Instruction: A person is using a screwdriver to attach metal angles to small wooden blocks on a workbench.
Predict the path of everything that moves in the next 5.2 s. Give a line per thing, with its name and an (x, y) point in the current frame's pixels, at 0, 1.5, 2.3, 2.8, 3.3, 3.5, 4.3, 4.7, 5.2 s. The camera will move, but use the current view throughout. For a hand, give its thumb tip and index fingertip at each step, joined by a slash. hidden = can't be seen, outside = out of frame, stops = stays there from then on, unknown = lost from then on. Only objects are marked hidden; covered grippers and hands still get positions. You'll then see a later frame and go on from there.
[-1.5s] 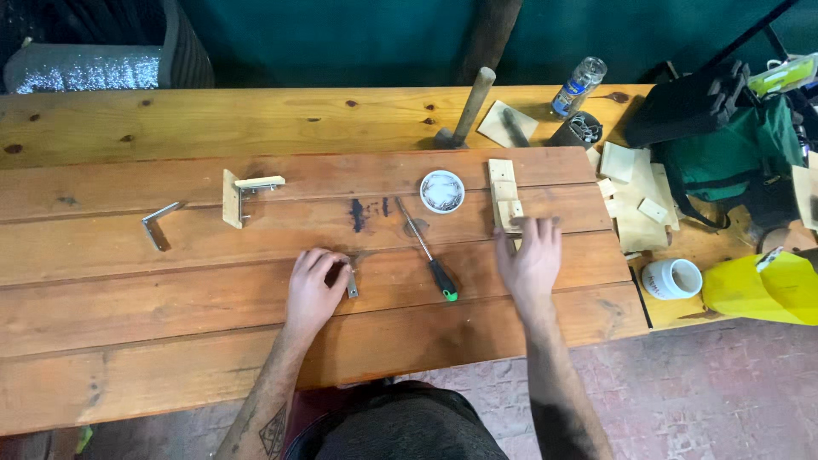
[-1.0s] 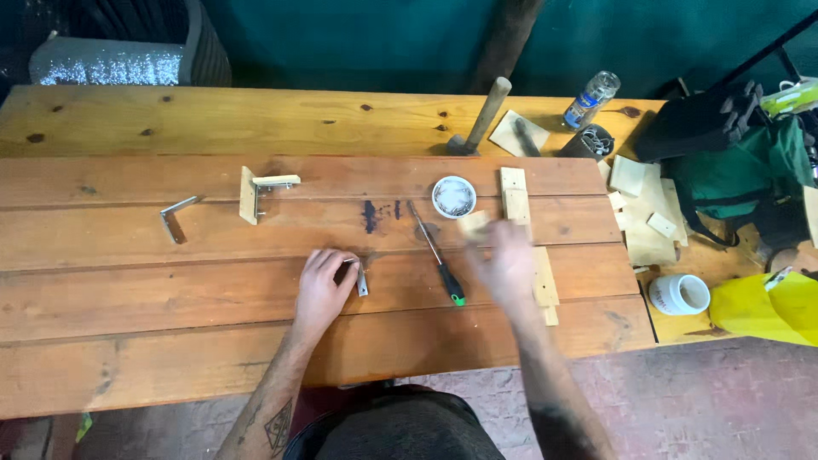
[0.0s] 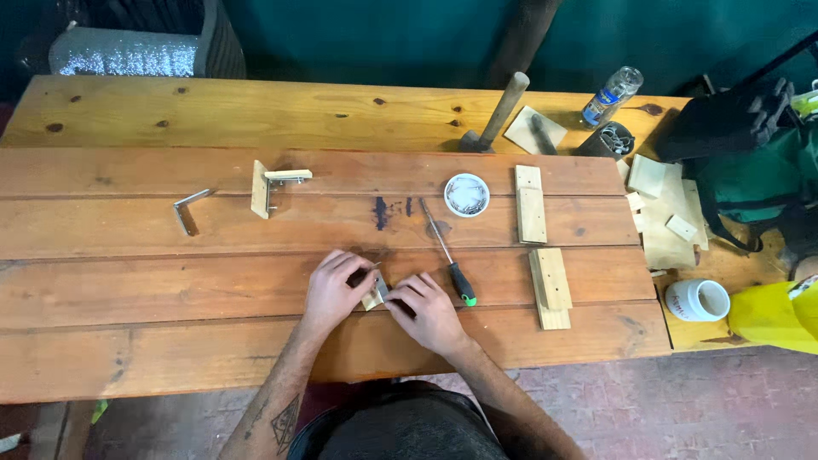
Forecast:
small wooden block: (372, 298) (376, 286) stops
metal angle bracket: (381, 287) (388, 276) stops
left hand: (375, 272)/(371, 273) (375, 302)/(382, 276) (378, 298)/(382, 268) (379, 297)/(384, 269) (381, 296)/(383, 268) (379, 294)/(381, 267) (379, 294)/(381, 270) (375, 291)/(376, 268) (363, 284)/(363, 268)
right hand: (386, 304)/(386, 301) (397, 296)/(391, 295) (397, 296)/(399, 296) (397, 295)/(395, 296) (396, 294)/(396, 296) (400, 296)/(399, 294) (400, 293)/(394, 289) (402, 292)/(397, 288) (471, 203)/(470, 203)

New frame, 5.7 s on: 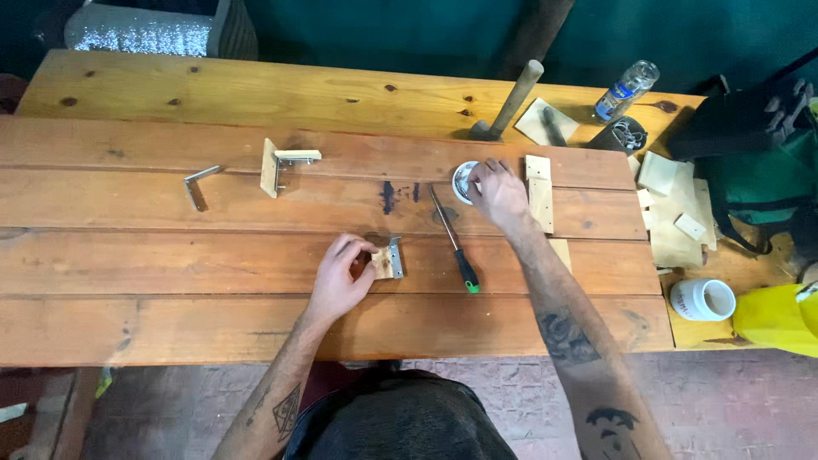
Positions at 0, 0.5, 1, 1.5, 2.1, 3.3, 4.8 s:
screwdriver with black and green handle: (458, 250) (458, 250) (458, 250) (458, 250) (458, 250) (490, 238) (411, 232)
small screw: hidden (401, 236) (393, 256) hidden hidden (392, 250) (396, 251)
left hand: (371, 267)/(375, 255) (385, 273)/(384, 269) (384, 275)/(386, 271) (381, 276)/(384, 272) (386, 260)/(385, 250) (392, 262)/(391, 254) (392, 263)/(393, 256)
right hand: (472, 184)/(474, 183) (406, 243)/(404, 233) (399, 255)/(397, 256) (397, 253)/(397, 258) (397, 276)/(393, 257) (492, 243)/(526, 213) (419, 235)/(419, 210)

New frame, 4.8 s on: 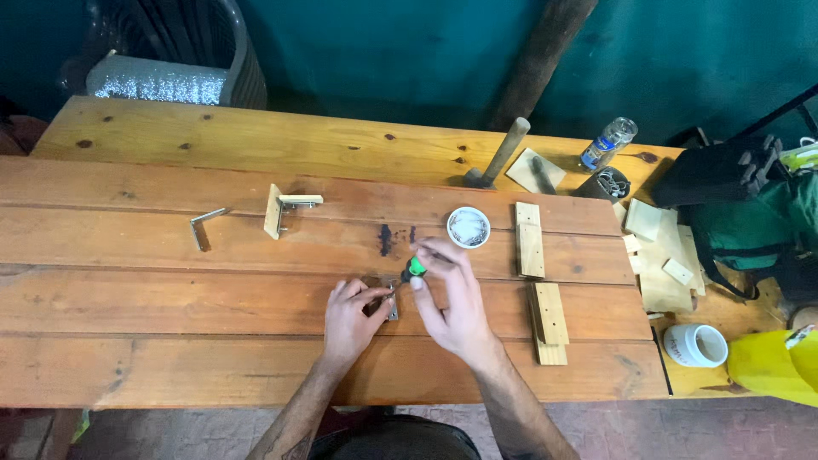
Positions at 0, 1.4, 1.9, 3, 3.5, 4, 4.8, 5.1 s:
screwdriver with black and green handle: (408, 273) (406, 265) (406, 259) (400, 259) (400, 255) (401, 255) (404, 266) (397, 262)
right hand: (414, 276)/(415, 253) (400, 268)/(411, 250) (412, 254)/(415, 234) (407, 250)/(393, 233) (397, 257)/(395, 246) (402, 256)/(401, 238) (398, 265)/(415, 252) (399, 262)/(398, 245)

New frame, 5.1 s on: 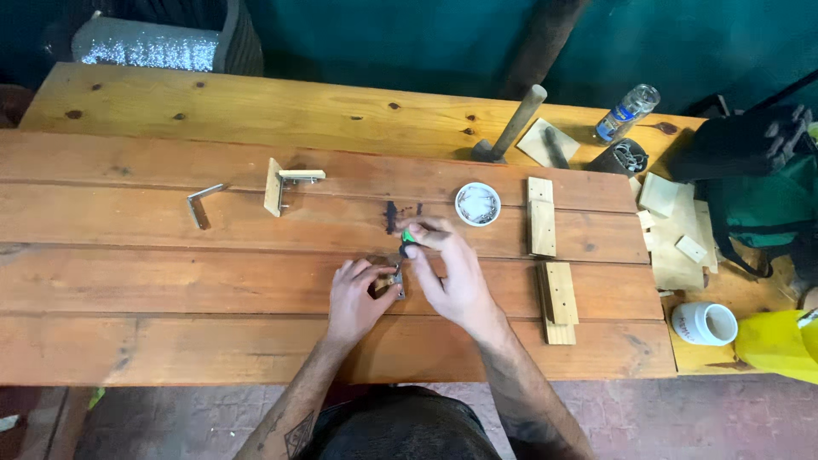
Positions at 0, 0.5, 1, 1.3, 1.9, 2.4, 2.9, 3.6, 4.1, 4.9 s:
screwdriver with black and green handle: (405, 249) (429, 257) (498, 265) (469, 270) (454, 266) (454, 266) (454, 266) (454, 266) (454, 266) (473, 263)
left hand: (397, 286)/(395, 273) (397, 287)/(395, 273) (388, 279)/(389, 275) (387, 277)/(389, 272) (386, 283)/(393, 274) (387, 286)/(390, 282) (390, 286)/(390, 281) (390, 286)/(394, 282) (392, 293)/(394, 283) (394, 298)/(391, 293)
right hand: (407, 247)/(406, 229) (416, 252)/(439, 238) (514, 279)/(540, 290) (463, 292)/(488, 291) (477, 203)/(470, 197) (457, 212)/(451, 206) (412, 283)/(409, 276) (400, 295)/(402, 302) (403, 296)/(403, 303) (486, 289)/(488, 268)

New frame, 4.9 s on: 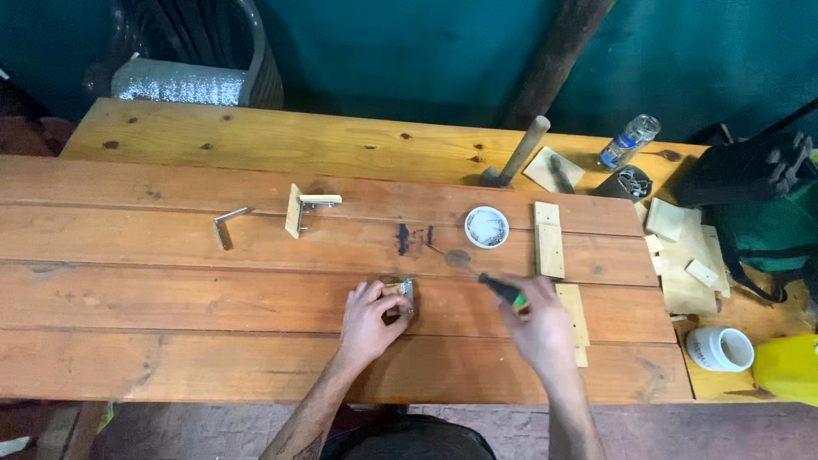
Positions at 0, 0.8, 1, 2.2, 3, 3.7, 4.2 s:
screwdriver with black and green handle: (486, 280) (449, 306) (448, 307) (437, 312) (439, 307) stops
right hand: (498, 305)/(500, 285) (467, 317)/(468, 289) (467, 319)/(467, 291) (435, 321)/(448, 310) (445, 313)/(456, 302) (465, 327)/(450, 319) (463, 328)/(460, 311)

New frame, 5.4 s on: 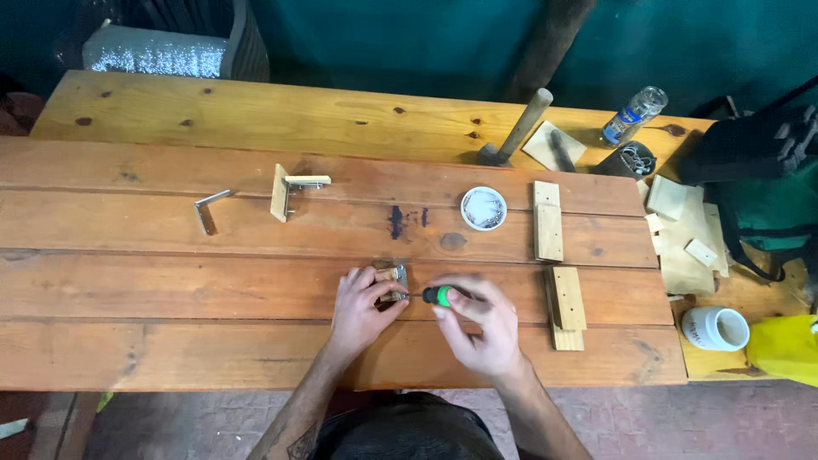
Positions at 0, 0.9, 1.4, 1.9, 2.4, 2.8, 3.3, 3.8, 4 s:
small wooden block: (387, 279) (388, 277) (387, 278) (389, 278) (389, 285) (385, 285) (391, 290) stops
screwdriver with black and green handle: (428, 295) (431, 289) (429, 293) (431, 285) (437, 292) (470, 289) (490, 290) (465, 296) (466, 296)
left hand: (406, 299)/(404, 293) (407, 300)/(405, 294) (407, 300)/(403, 294) (408, 301)/(404, 294) (408, 307)/(393, 268) (406, 306)/(387, 264) (406, 308)/(397, 264) (409, 307)/(395, 269) (406, 312)/(396, 276)
right hand: (440, 307)/(448, 296) (431, 294)/(446, 283) (442, 301)/(442, 287) (437, 289)/(444, 275) (435, 296)/(449, 293) (484, 282)/(509, 265) (495, 316)/(518, 317) (468, 326)/(483, 319) (469, 322)/(484, 316)

